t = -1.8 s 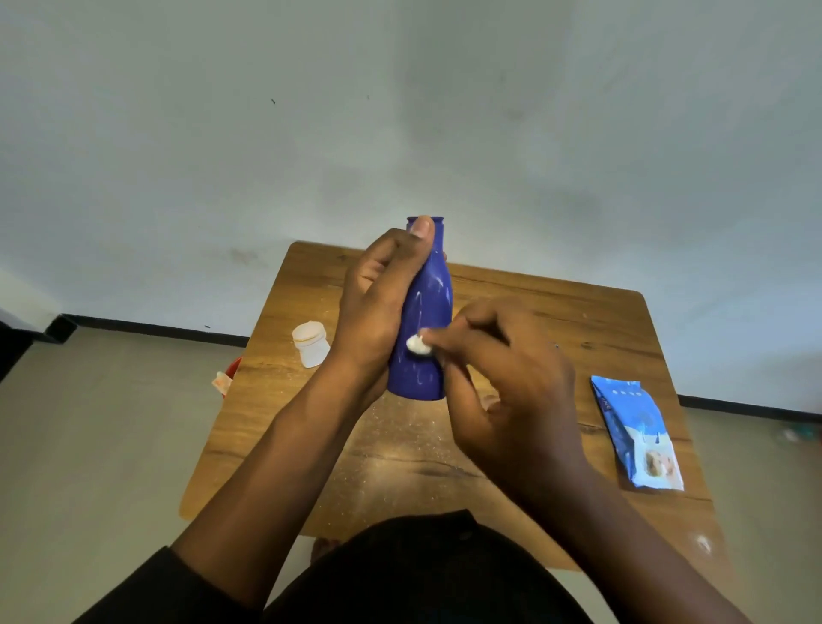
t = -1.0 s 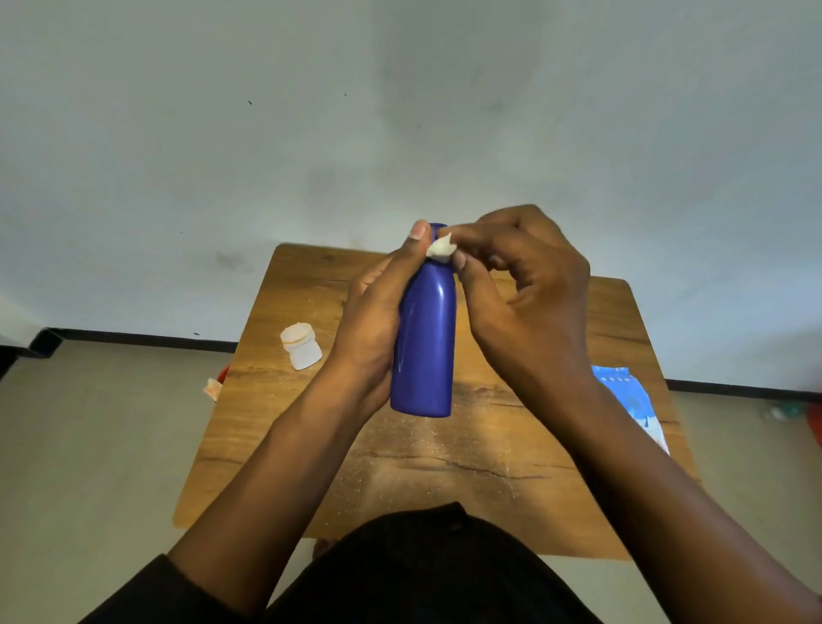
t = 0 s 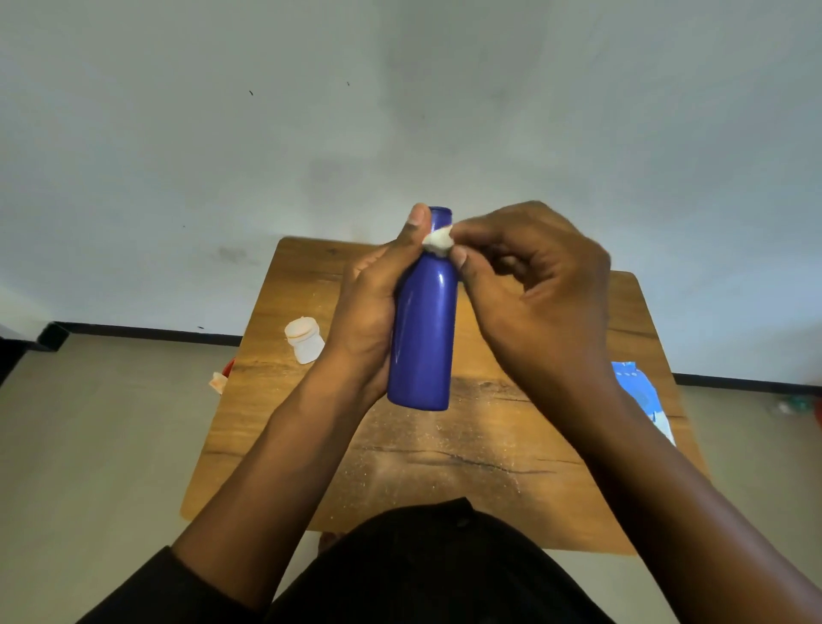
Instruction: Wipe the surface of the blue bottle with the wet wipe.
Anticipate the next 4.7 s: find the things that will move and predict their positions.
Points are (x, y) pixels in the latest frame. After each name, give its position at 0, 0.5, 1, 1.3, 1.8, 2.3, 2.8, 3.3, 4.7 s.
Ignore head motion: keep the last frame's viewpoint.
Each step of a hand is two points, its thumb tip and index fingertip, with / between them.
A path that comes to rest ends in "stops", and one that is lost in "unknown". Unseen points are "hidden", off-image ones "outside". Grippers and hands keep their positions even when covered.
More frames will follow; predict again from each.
plain blue bottle: (425, 318) (398, 301) (385, 293) (409, 319) (414, 331) (400, 306) (395, 322) (424, 340) (417, 330)
white wet wipe: (438, 241) (406, 334) (391, 349) (393, 259) (406, 258) (394, 331) (397, 368) (421, 299) (409, 315)
left hand: (427, 216)/(452, 249) (384, 214)/(413, 248) (334, 204)/(413, 248) (377, 213)/(448, 244) (405, 229)/(456, 266) (378, 212)/(436, 245) (385, 228)/(419, 254) (427, 246)/(451, 269) (393, 241)/(437, 261)
right hand: (461, 245)/(450, 229) (433, 337)/(417, 319) (422, 351)/(402, 333) (433, 266)/(416, 250) (440, 265)/(423, 246) (424, 335)/(406, 316) (427, 373)/(409, 353) (449, 308)/(437, 288) (436, 321)/(426, 303)

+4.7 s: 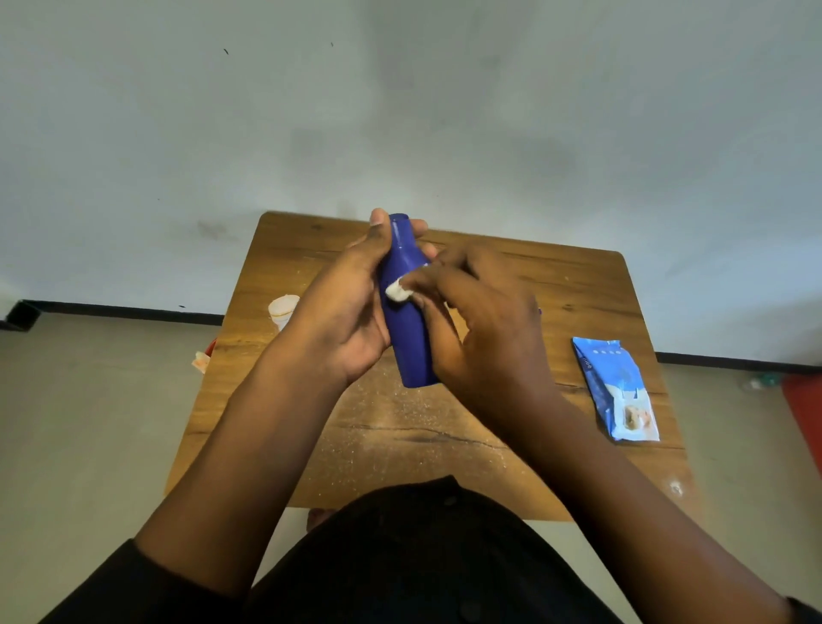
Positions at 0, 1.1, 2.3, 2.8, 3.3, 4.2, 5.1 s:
plain blue bottle: (406, 306) (360, 294) (357, 286) (352, 284) (386, 297) (408, 289) (429, 281)
white wet wipe: (398, 291) (394, 308) (391, 340) (386, 322) (472, 289) (438, 294) (465, 270)
left hand: (381, 213)/(427, 235) (346, 256)/(358, 250) (340, 244)/(350, 236) (298, 220)/(347, 225) (396, 236)/(403, 219) (443, 297)/(450, 260) (453, 296)/(457, 249)
right hand: (425, 297)/(416, 278) (422, 306)/(420, 299) (402, 344)/(403, 342) (409, 333)/(403, 312) (489, 280)/(488, 263) (455, 295)/(448, 271) (477, 269)/(475, 254)

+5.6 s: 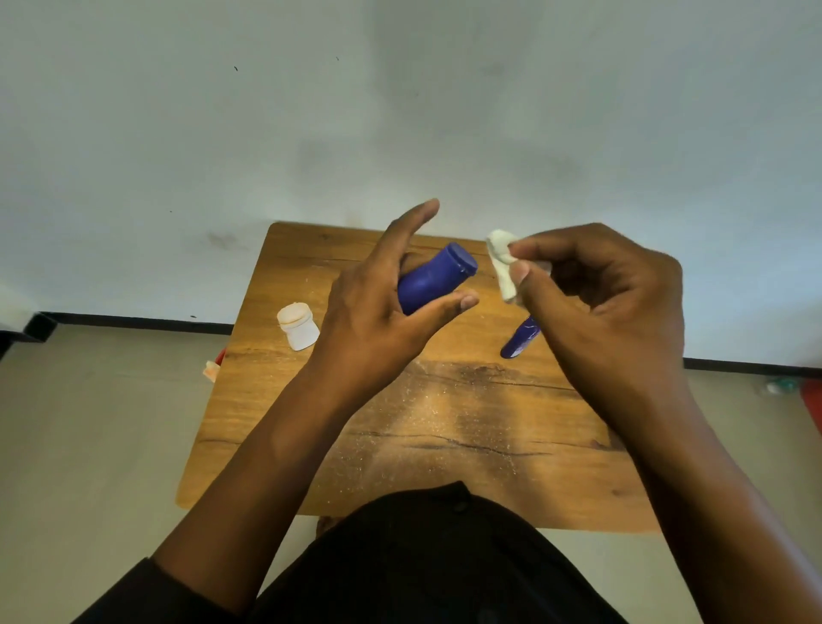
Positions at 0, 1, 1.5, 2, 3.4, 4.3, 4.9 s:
plain blue bottle: (430, 282) (441, 331) (447, 317) (435, 308) (437, 332) (461, 302) (465, 308)
white wet wipe: (503, 261) (442, 309) (453, 281) (457, 255) (497, 258) (448, 363) (488, 407)
left hand: (475, 298)/(430, 204) (482, 346)/(463, 264) (470, 334)/(468, 236) (484, 309)/(459, 221) (464, 323)/(480, 287) (442, 250)/(465, 247) (441, 246)/(461, 256)
right hand: (521, 262)/(518, 243) (464, 305)/(449, 290) (470, 293)/(464, 283) (487, 270)/(484, 249) (502, 270)/(511, 247) (481, 367)/(462, 351) (505, 402)/(487, 396)

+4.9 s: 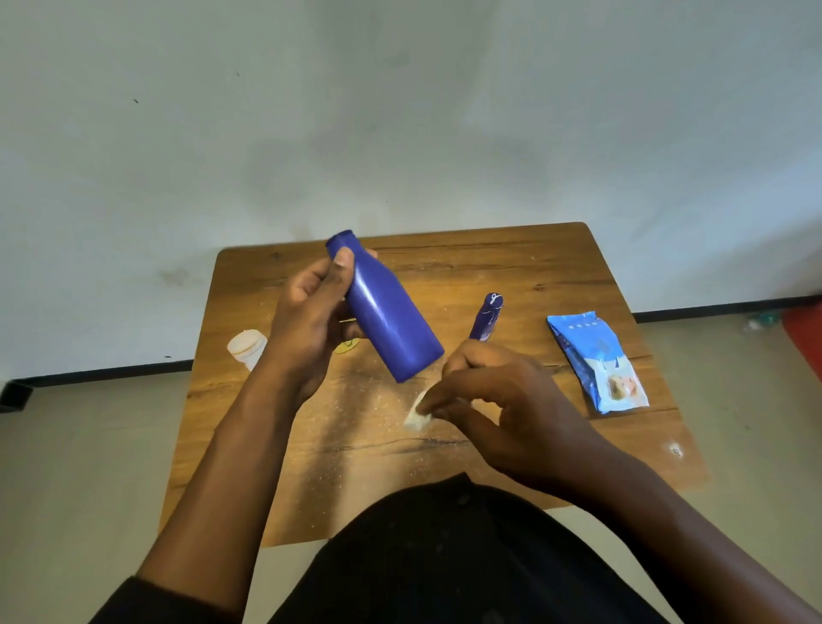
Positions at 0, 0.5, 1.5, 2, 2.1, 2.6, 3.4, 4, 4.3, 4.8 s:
plain blue bottle: (389, 313) (427, 311) (427, 343) (430, 343) (436, 335) (513, 328) (454, 318) (441, 342) (443, 342) (481, 337)
white wet wipe: (420, 412) (475, 374) (509, 377) (508, 380) (509, 379) (508, 323) (496, 341) (521, 360) (525, 359) (570, 374)
left hand: (349, 254)/(375, 259) (406, 310)/(403, 287) (419, 350)/(412, 311) (423, 344)/(409, 326) (426, 344)/(416, 323) (475, 356)/(478, 314) (440, 330)/(437, 304) (428, 347)/(425, 325) (433, 348)/(419, 310) (503, 317)/(488, 286)
right hand: (435, 404)/(418, 400) (483, 375)/(484, 367) (520, 373)/(519, 361) (522, 379)/(519, 360) (523, 378)/(519, 357) (520, 327)/(522, 304) (514, 347)/(501, 327) (531, 354)/(534, 335) (535, 354)/(538, 335) (582, 371)/(585, 359)

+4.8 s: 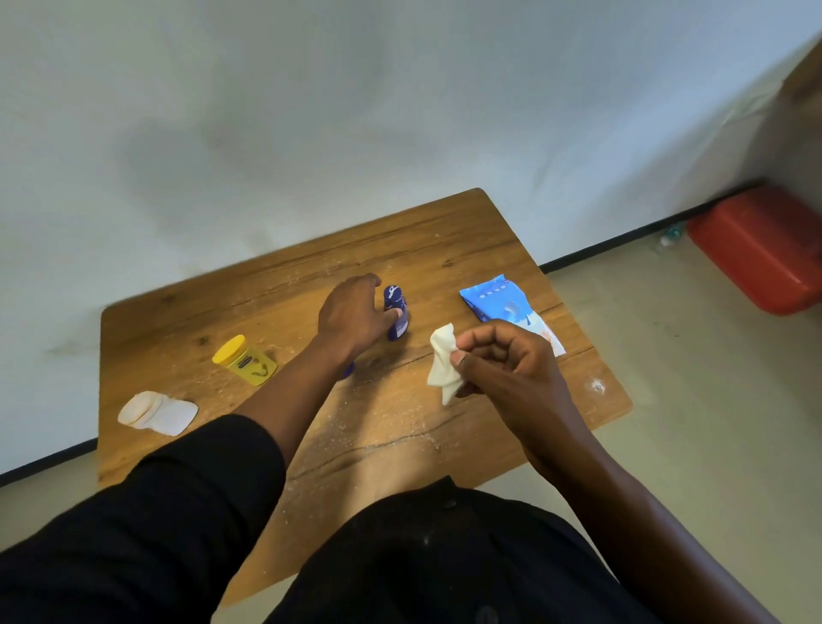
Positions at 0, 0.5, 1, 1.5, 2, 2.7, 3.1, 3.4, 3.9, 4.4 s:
blue bottle with printed label: (397, 313) (407, 312) (364, 325) (228, 428) (129, 459) (91, 484) (58, 456) (81, 475) (80, 444) (89, 427)
white wet wipe: (444, 363) (486, 349) (403, 314) (226, 351) (136, 386) (129, 385) (145, 471) (121, 385) (163, 445) (153, 468)
left hand: (399, 310)/(379, 281) (400, 302)/(395, 286) (324, 274)/(327, 260) (234, 296)/(271, 323) (131, 313)/(195, 320) (81, 348)/(187, 338) (27, 333)/(129, 316) (83, 334)/(169, 322) (77, 327)/(146, 318) (67, 317)/(132, 312)
right hand: (455, 356)/(455, 343) (496, 343)/(497, 332) (416, 308)/(418, 289) (261, 337)/(240, 322) (180, 370)/(154, 357) (161, 364)/(137, 345) (173, 452)/(156, 437) (159, 368)/(135, 350) (188, 429)/(165, 417) (177, 466)/(156, 453)

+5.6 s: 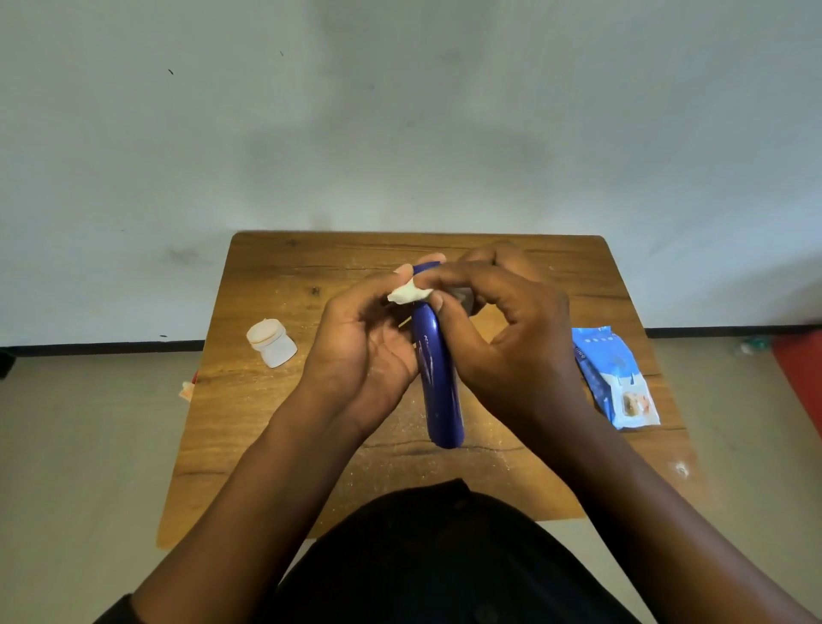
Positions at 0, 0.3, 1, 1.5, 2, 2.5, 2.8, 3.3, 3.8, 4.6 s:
blue bottle with printed label: (435, 358) (415, 338) (385, 352) (416, 371) (422, 345) (398, 343) (393, 328) (416, 366) (415, 376) (399, 373)
white wet wipe: (408, 293) (421, 375) (396, 419) (383, 316) (411, 362) (407, 370) (419, 389) (401, 279) (423, 278) (392, 338)
left hand: (411, 278)/(435, 277) (396, 269)/(403, 272) (374, 263)/(384, 275) (387, 303)/(430, 287) (409, 300)/(409, 293) (384, 289)/(376, 292) (366, 274)/(380, 275) (407, 298)/(430, 284) (387, 291)/(422, 285) (376, 287)/(413, 293)
right hand: (443, 298)/(429, 273) (445, 380)/(432, 367) (421, 415)/(403, 405) (419, 321)/(402, 295) (439, 366)/(424, 351) (431, 370)/(420, 352) (444, 384)/(430, 371) (437, 285)/(431, 265) (454, 287)/(448, 264) (419, 343)/(412, 324)

